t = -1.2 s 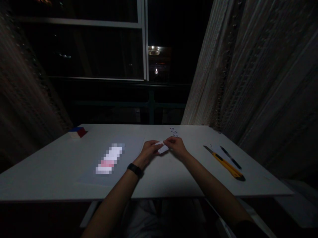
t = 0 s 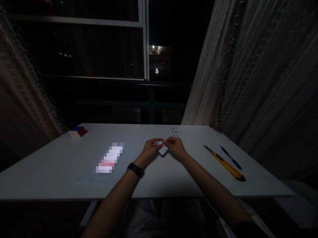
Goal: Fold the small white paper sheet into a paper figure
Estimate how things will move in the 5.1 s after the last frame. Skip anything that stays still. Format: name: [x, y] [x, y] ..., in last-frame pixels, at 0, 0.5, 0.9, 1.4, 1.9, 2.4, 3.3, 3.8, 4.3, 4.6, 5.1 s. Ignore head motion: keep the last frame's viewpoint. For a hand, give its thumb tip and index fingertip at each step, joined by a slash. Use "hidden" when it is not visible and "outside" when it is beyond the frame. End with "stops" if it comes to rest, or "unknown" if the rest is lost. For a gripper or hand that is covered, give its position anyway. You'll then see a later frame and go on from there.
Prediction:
left hand: [165, 145]/[165, 141] [163, 142]/[164, 143] [161, 142]/[161, 144] [161, 143]/[161, 144] [159, 142]/[160, 144] [162, 144]/[162, 147] [162, 146]/[164, 144] [163, 144]/[164, 145] [162, 143]/[163, 146] stops
right hand: [163, 142]/[165, 143] [162, 143]/[164, 140] [161, 145]/[163, 142] [161, 144]/[163, 143] [160, 146]/[163, 145] [162, 147]/[163, 145] [164, 147]/[165, 143] [163, 148]/[165, 144] [162, 149]/[164, 143] stops

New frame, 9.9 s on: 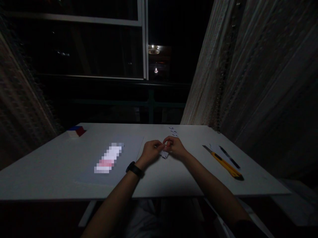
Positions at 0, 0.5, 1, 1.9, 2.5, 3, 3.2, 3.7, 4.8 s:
small folded white paper: [164, 152] [164, 151] [165, 151] [164, 151] [164, 153] [162, 151] [162, 151] [161, 152] [161, 146]
left hand: [165, 146]/[164, 148] [163, 145]/[163, 148] [165, 147]/[162, 150] [166, 149]/[160, 152] [166, 152]/[159, 153] [164, 149]/[162, 150] [163, 149]/[162, 147] [161, 151]/[161, 148] [161, 144]/[159, 143]
right hand: [163, 150]/[163, 144] [162, 151]/[164, 143] [164, 145]/[165, 142] [163, 144]/[164, 147] [162, 145]/[163, 147] [165, 147]/[164, 149] [165, 147]/[164, 149] [165, 152]/[165, 153] [164, 147]/[166, 148]

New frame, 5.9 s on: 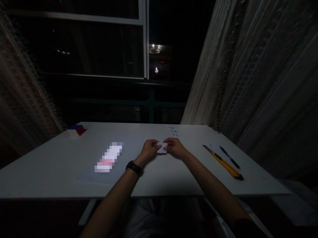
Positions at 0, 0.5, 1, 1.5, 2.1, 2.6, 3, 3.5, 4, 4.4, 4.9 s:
small folded white paper: [162, 147] [162, 148] [162, 148] [162, 148] [162, 151] [163, 152] [163, 152] [164, 155] [162, 155] [158, 139] [156, 139]
left hand: [162, 146]/[160, 146] [162, 146]/[161, 146] [162, 146]/[161, 147] [163, 145]/[161, 146] [163, 151]/[163, 148] [163, 152]/[163, 150] [165, 152]/[165, 148] [165, 156]/[164, 150] [165, 156]/[164, 148] [162, 144]/[159, 141] [158, 139]/[155, 140]
right hand: [164, 150]/[163, 144] [164, 150]/[164, 145] [164, 150]/[164, 145] [165, 150]/[164, 144] [165, 150]/[164, 145] [167, 151]/[165, 145] [167, 151]/[166, 145] [169, 154]/[166, 146] [164, 151]/[165, 150] [163, 140]/[164, 142] [159, 144]/[161, 144]

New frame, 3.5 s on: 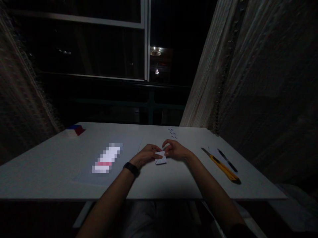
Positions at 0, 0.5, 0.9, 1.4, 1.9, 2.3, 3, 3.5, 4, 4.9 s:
small folded white paper: [161, 157] [160, 157] [155, 141] [154, 141] [157, 143] [158, 143] [157, 146] [157, 143] [158, 141] [156, 141]
left hand: [163, 158]/[162, 152] [163, 158]/[162, 150] [160, 146]/[157, 143] [156, 141]/[153, 142] [159, 143]/[156, 141] [160, 144]/[157, 141] [160, 144]/[158, 140] [161, 148]/[157, 142] [161, 146]/[158, 146] [159, 143]/[157, 146]
right hand: [167, 156]/[164, 148] [162, 153]/[162, 152] [161, 142]/[162, 144] [157, 146]/[159, 146] [159, 147]/[162, 141] [160, 146]/[163, 141] [160, 146]/[162, 146] [161, 144]/[163, 143] [162, 144]/[162, 145] [163, 149]/[156, 145]

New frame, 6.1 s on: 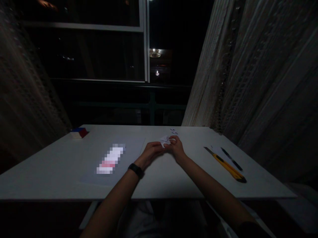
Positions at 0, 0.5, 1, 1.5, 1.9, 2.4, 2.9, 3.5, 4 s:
right hand: [164, 145]/[170, 139] [164, 147]/[166, 140] [164, 148]/[164, 144] [164, 150]/[164, 145] [163, 150]/[164, 146] [163, 148]/[164, 143] [165, 145]/[166, 137] [164, 150]/[164, 141] [164, 148]/[165, 141]

